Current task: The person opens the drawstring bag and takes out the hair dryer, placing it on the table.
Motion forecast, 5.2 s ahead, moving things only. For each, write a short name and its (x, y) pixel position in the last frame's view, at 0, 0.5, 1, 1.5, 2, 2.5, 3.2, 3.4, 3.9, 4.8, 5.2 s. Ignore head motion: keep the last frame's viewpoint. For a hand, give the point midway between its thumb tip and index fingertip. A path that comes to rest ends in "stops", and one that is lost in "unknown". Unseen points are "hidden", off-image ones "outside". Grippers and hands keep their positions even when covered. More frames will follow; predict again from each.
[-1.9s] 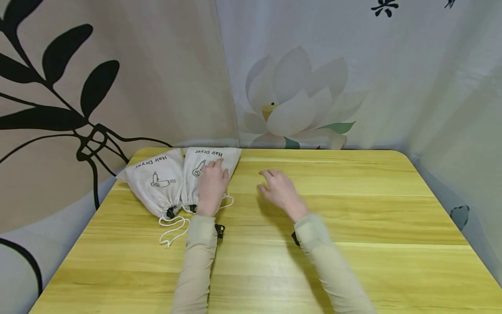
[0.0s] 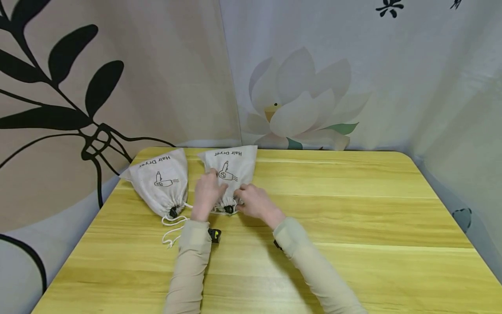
beige drawstring hair dryer bag: (229, 174) (238, 175) (251, 175) (264, 175) (271, 175) (282, 173) stops
left hand: (218, 181) (227, 181) (241, 186) (252, 195) (261, 198) (270, 192) (270, 201) (270, 201) (269, 199) stops
right hand: (232, 203) (242, 203) (255, 203) (266, 204) (275, 204) (283, 201) (285, 202) (285, 202) (288, 202) (294, 203) (287, 202)

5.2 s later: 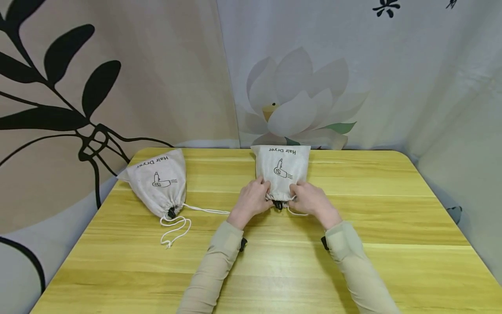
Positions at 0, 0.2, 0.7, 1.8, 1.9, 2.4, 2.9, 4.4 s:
right hand: (286, 201) (288, 200) (293, 200) (300, 197) (301, 197) (305, 196) (307, 197) (273, 199)

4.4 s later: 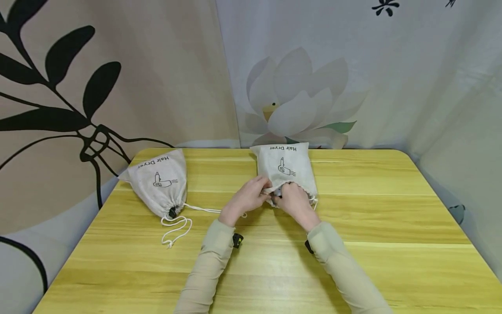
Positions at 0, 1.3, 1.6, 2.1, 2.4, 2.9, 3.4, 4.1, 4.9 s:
beige drawstring hair dryer bag: (285, 172) (292, 183) (292, 183) (292, 183) (292, 184) (291, 186) stops
white hair dryer with black cord: (278, 193) hidden hidden (322, 200) (326, 201) (330, 202) (327, 201) (325, 201) (323, 201)
left hand: (266, 193) (253, 176) (251, 177) (250, 179) (250, 181) (248, 189) (263, 182) (266, 183) (267, 189)
right hand: (274, 198) (313, 201) (312, 200) (313, 199) (317, 200) (322, 200) (318, 204) (321, 202) (326, 198)

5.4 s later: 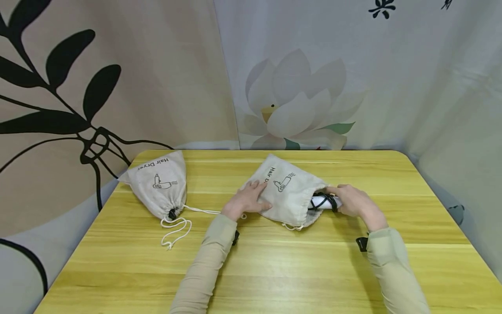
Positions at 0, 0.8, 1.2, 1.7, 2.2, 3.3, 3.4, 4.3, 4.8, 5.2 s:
beige drawstring hair dryer bag: (284, 190) (279, 190) hidden hidden hidden hidden hidden hidden hidden (272, 185)
white hair dryer with black cord: (316, 202) (309, 204) (306, 204) (304, 206) stops
right hand: (326, 200) (319, 203) (315, 201) (316, 201) (316, 201) (317, 203) (317, 203) (320, 204) stops

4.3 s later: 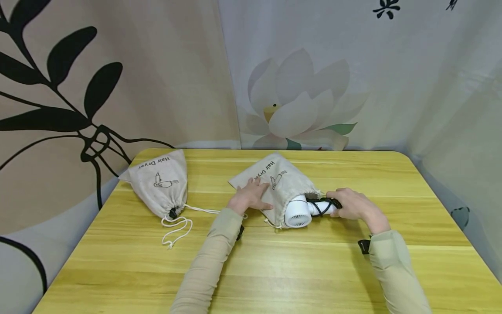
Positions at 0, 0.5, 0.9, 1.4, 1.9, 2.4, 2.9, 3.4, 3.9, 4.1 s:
beige drawstring hair dryer bag: hidden hidden (274, 185) (273, 184) (270, 183) (265, 180) (260, 178) (260, 178) stops
white hair dryer with black cord: (303, 208) (303, 210) (304, 210) (304, 209) (304, 209) (305, 209) (309, 206) (324, 196) (348, 172) (361, 167)
right hand: (321, 205) (322, 206) (324, 207) (324, 208) (325, 209) (327, 209) (332, 208) (348, 203) (364, 196) (368, 194)

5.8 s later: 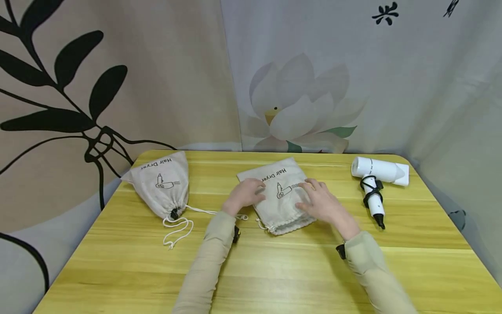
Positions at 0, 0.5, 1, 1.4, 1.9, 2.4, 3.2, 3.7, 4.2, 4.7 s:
beige drawstring hair dryer bag: (283, 194) (281, 195) (290, 193) (304, 191) (318, 189) (324, 189) stops
beige drawstring hair dryer bag: (162, 183) (162, 183) (163, 183) (164, 184) (164, 184) (174, 181) (197, 177) (212, 176) (226, 176) (241, 177)
left hand: (261, 192) (214, 172) (168, 178) (167, 181) (163, 183) (174, 181) (198, 176) (211, 175) (225, 175) (239, 176)
right hand: (293, 194) (287, 209) (294, 208) (306, 205) (317, 204) (323, 204) stops

